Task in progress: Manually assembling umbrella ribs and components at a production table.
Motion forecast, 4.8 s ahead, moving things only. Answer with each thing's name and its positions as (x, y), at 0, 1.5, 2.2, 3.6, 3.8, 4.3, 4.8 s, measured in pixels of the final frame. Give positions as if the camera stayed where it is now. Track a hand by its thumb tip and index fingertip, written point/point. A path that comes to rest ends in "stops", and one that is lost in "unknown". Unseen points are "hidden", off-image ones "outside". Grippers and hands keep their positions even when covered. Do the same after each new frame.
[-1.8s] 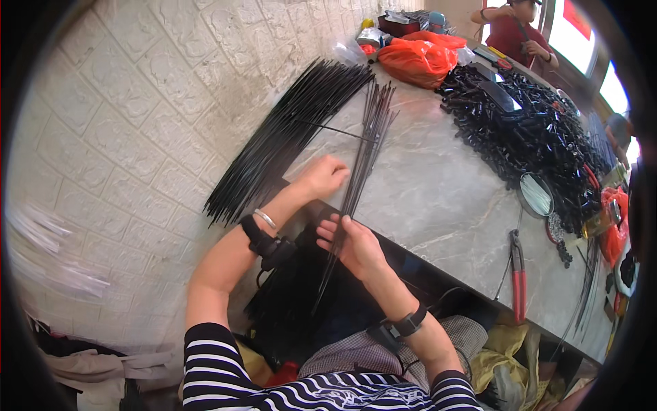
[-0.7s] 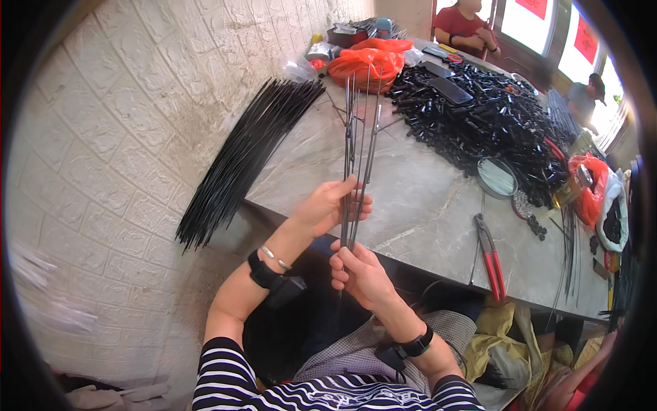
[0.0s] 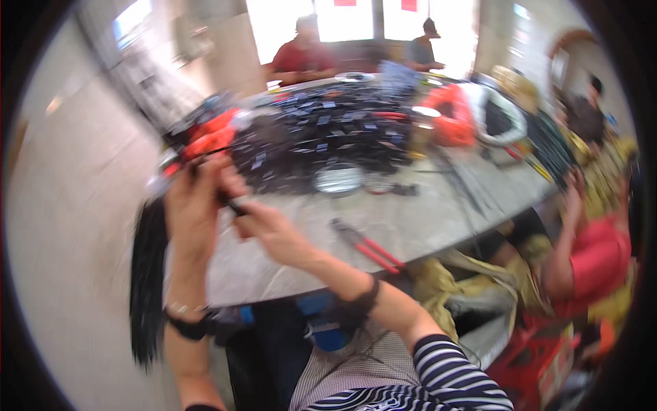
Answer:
bundle of black umbrella ribs: (221, 193) (209, 219) (257, 228) (254, 244) (257, 242) (269, 240) (273, 254)
left hand: (209, 161)/(225, 161) (215, 231)/(234, 232) (252, 233)/(273, 235) (259, 243)/(266, 249) (263, 244)/(271, 252) (238, 234)/(189, 209) (282, 231)/(285, 219)
right hand: (238, 220)/(233, 223) (254, 275)/(249, 286) (284, 272)/(274, 272) (290, 284)/(281, 286) (294, 283)/(283, 288) (311, 289)/(302, 297) (335, 316)/(322, 315)

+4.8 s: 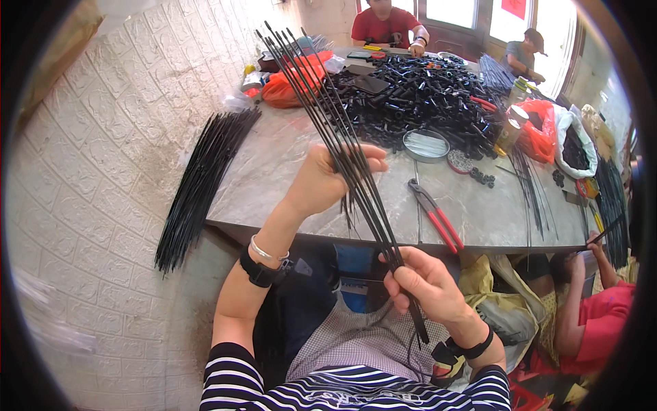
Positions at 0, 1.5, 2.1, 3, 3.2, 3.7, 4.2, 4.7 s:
bundle of black umbrella ribs: (359, 185) (354, 218) (365, 244) (371, 253) (377, 254) (377, 245) (377, 236) (374, 236)
red-handled pliers: (434, 214) (434, 214) (434, 214) (434, 214) (434, 214) (434, 214) (434, 214) (448, 205)
left hand: (376, 165)/(380, 156) (361, 234)/(396, 213) (375, 257)/(380, 251) (377, 266)/(377, 260) (378, 263)/(388, 260) (378, 261)/(400, 258) (386, 259)/(408, 256) (376, 258)/(406, 252)
right hand: (397, 268)/(382, 263) (374, 271)/(368, 268) (366, 269)/(362, 265) (421, 245)/(420, 252) (400, 200)/(403, 201) (398, 194)/(402, 193) (389, 203)/(395, 199) (453, 226)/(462, 209)

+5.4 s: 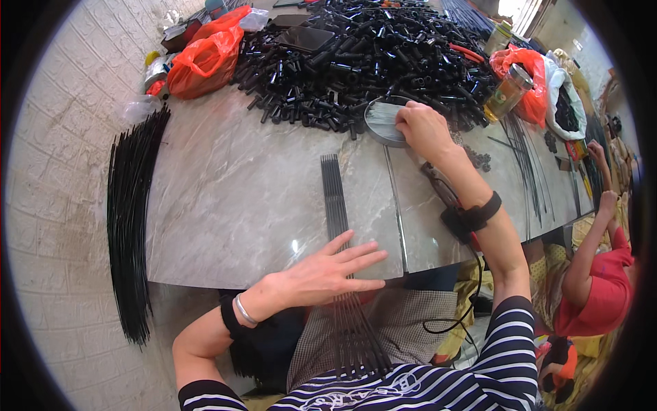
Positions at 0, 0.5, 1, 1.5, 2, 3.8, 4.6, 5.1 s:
thin silver wire: hidden (383, 121) (356, 158) (354, 157) (353, 158) (349, 158) (342, 158) (338, 158)
right hand: (401, 124)/(401, 122) (394, 124)/(391, 118) (380, 158)/(377, 157) (381, 157)/(378, 158) (378, 158)/(373, 156) (374, 155)/(371, 155) (366, 154)/(361, 154) (361, 153)/(357, 153)

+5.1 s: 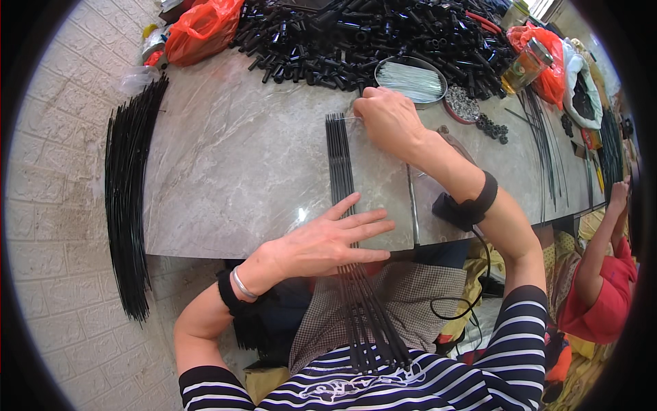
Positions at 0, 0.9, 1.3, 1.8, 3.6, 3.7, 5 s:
bundle of black umbrella ribs: (346, 242) (346, 243) (347, 243) (347, 244) (334, 224) (332, 222) (345, 239)
thin silver wire: (344, 119) (336, 119) (338, 120) (336, 121) hidden hidden (329, 124)
left hand: (349, 254)/(390, 256) (346, 256)/(389, 256) (347, 258)/(390, 257) (347, 260)/(387, 258) (348, 263)/(380, 259) (346, 265)/(377, 259) (347, 257)/(385, 259)
right hand: (369, 114)/(364, 114) (359, 115)/(353, 113) (361, 114)/(357, 112) (361, 115)/(355, 115) (354, 127)/(351, 123) (348, 129)/(344, 125) (419, 88)/(416, 87)

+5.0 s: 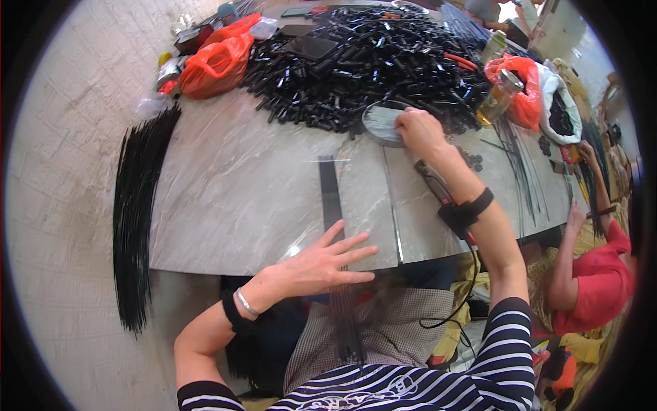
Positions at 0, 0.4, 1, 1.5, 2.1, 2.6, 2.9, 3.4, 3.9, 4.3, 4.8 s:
bundle of black umbrella ribs: (337, 262) (326, 258) (339, 264) (339, 268) (339, 268) (339, 268) (338, 268) (337, 268) (319, 248) (320, 248) (336, 250)
thin silver wire: (327, 161) (327, 161) (327, 161) (327, 161) (327, 161) (327, 161) (327, 161) (327, 161) (326, 166) (324, 170) (322, 176)
thin silver wire: hidden hidden (349, 150) (348, 154) (344, 154) (338, 155) (335, 155) (326, 155) (326, 159) (326, 163) (326, 170)
left hand: (339, 278)/(373, 279) (337, 288)/(365, 282) (338, 279)/(374, 276) (338, 280)/(372, 278) (334, 291)/(372, 277) (337, 285)/(372, 278) unknown
right hand: (402, 128)/(399, 128) (395, 125)/(393, 123) (374, 155)/(368, 154) (375, 155)/(370, 155) (372, 155)/(365, 154) (364, 157)/(362, 156) (363, 154)/(360, 155) (353, 156)/(343, 151) (323, 163)/(320, 158) (335, 224)/(323, 169) (337, 299)/(320, 280)

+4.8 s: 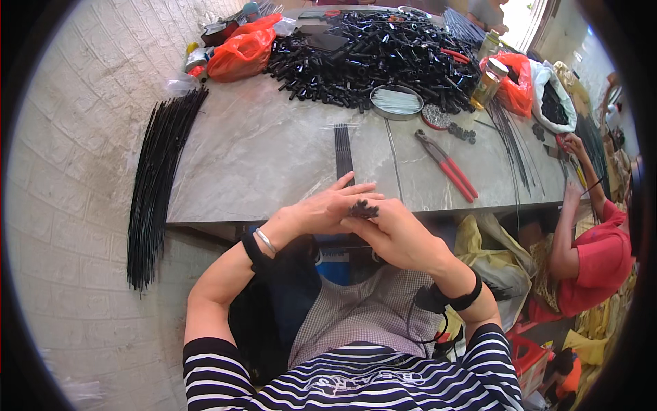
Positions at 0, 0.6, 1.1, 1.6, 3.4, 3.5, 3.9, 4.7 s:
bundle of black umbrella ribs: (349, 195) (350, 191) (359, 191) (354, 182) hidden (356, 194) stops
thin silver wire: (342, 125) (344, 122) hidden hidden hidden (354, 135) stops
thin silver wire: hidden hidden hidden hidden (399, 210) (400, 207) (393, 208) (373, 211)
left hand: (356, 233)/(380, 207) (356, 229)/(380, 202) (365, 253)/(386, 218) (356, 240)/(368, 228) unknown
right hand: (351, 225)/(336, 206) (359, 221)/(340, 199) (351, 232)/(339, 213) (359, 255)/(335, 191) (435, 211)/(427, 202) (435, 209)/(427, 200) (427, 210)/(420, 201) (415, 208)/(408, 201)

